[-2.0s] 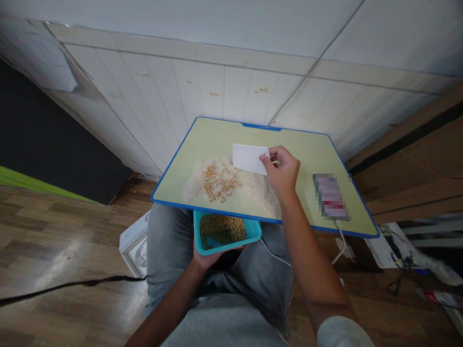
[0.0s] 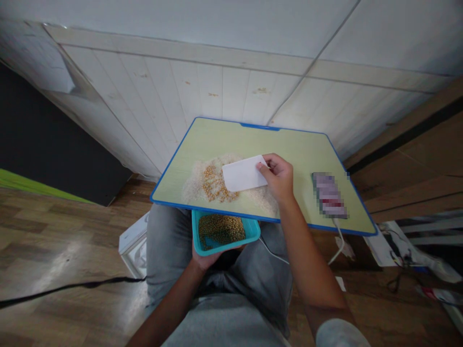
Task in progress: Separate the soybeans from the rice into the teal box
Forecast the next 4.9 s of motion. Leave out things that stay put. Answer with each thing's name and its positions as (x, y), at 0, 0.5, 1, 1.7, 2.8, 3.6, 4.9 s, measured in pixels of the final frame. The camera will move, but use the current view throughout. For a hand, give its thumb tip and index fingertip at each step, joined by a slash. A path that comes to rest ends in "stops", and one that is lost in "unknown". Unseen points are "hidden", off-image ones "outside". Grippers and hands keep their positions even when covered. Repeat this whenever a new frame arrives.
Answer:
white card: (245, 173) (245, 173) (244, 174) (249, 174) (250, 183) (257, 180) (263, 192)
right hand: (255, 161)/(256, 164) (255, 161)/(257, 164) (254, 162)/(256, 165) (260, 160)/(262, 164) (261, 170)/(264, 174) (270, 169)/(271, 174) (278, 183)/(279, 186)

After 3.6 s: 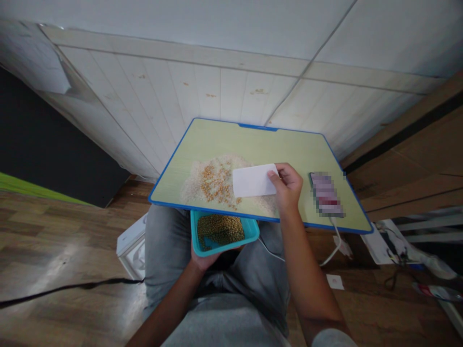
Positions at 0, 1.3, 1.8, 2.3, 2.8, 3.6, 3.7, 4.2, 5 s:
white card: (255, 180) (261, 191) (260, 194) (262, 199) (263, 198) (256, 200) (259, 199) (262, 197) (269, 201)
right hand: (267, 169)/(269, 173) (275, 182)/(276, 185) (276, 185)/(276, 188) (278, 191)/(279, 194) (281, 190)/(280, 192) (273, 192)/(273, 195) (276, 191)/(277, 194) (280, 192)/(280, 195) (287, 203)/(288, 205)

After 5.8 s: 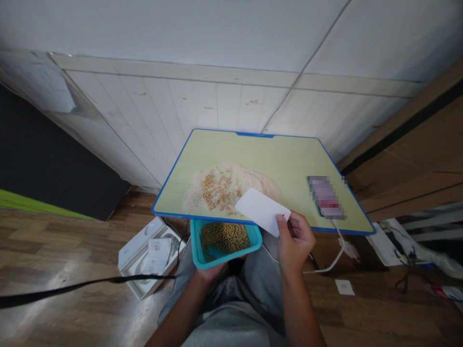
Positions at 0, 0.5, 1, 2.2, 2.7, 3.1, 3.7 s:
white card: (263, 211) (258, 211) (253, 210) (257, 209) (253, 213) (268, 208) (271, 205)
right hand: (278, 213)/(280, 215) (274, 212)/(275, 214) (267, 211)/(268, 213) (272, 210)/(274, 212) (268, 214)/(270, 218) (281, 211)/(285, 217) (282, 209)/(286, 216)

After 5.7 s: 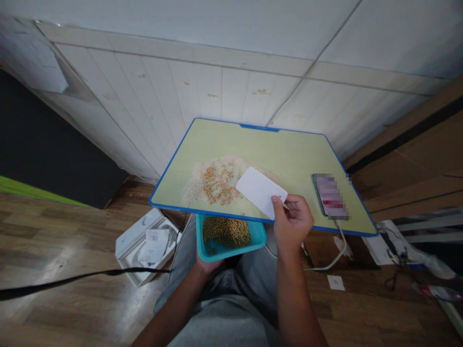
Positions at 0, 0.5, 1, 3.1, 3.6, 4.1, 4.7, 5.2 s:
white card: (261, 192) (260, 196) (262, 200) (249, 189) (252, 198) (266, 194) (271, 194) (267, 199)
right hand: (273, 195)/(277, 202) (273, 199)/(277, 205) (275, 203)/(279, 209) (264, 189)/(265, 194) (268, 196)/(269, 198) (280, 194)/(283, 197) (284, 196)/(286, 198) (283, 200)/(284, 203)

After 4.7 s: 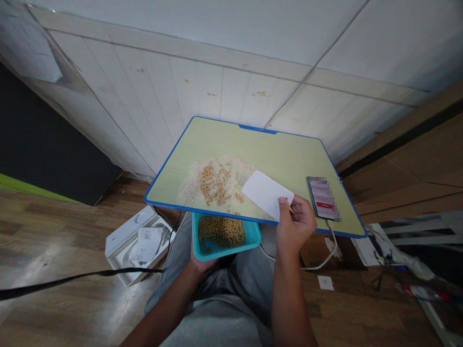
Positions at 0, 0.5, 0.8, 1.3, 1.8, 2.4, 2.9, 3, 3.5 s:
white card: (268, 195) (264, 199) (262, 201) (258, 204) (252, 201) (260, 203) (259, 205) stops
right hand: (280, 197)/(282, 199) (279, 201)/(280, 204) (278, 202)/(279, 205) (275, 202)/(276, 205) (268, 200)/(269, 203) (277, 202)/(278, 205) stops

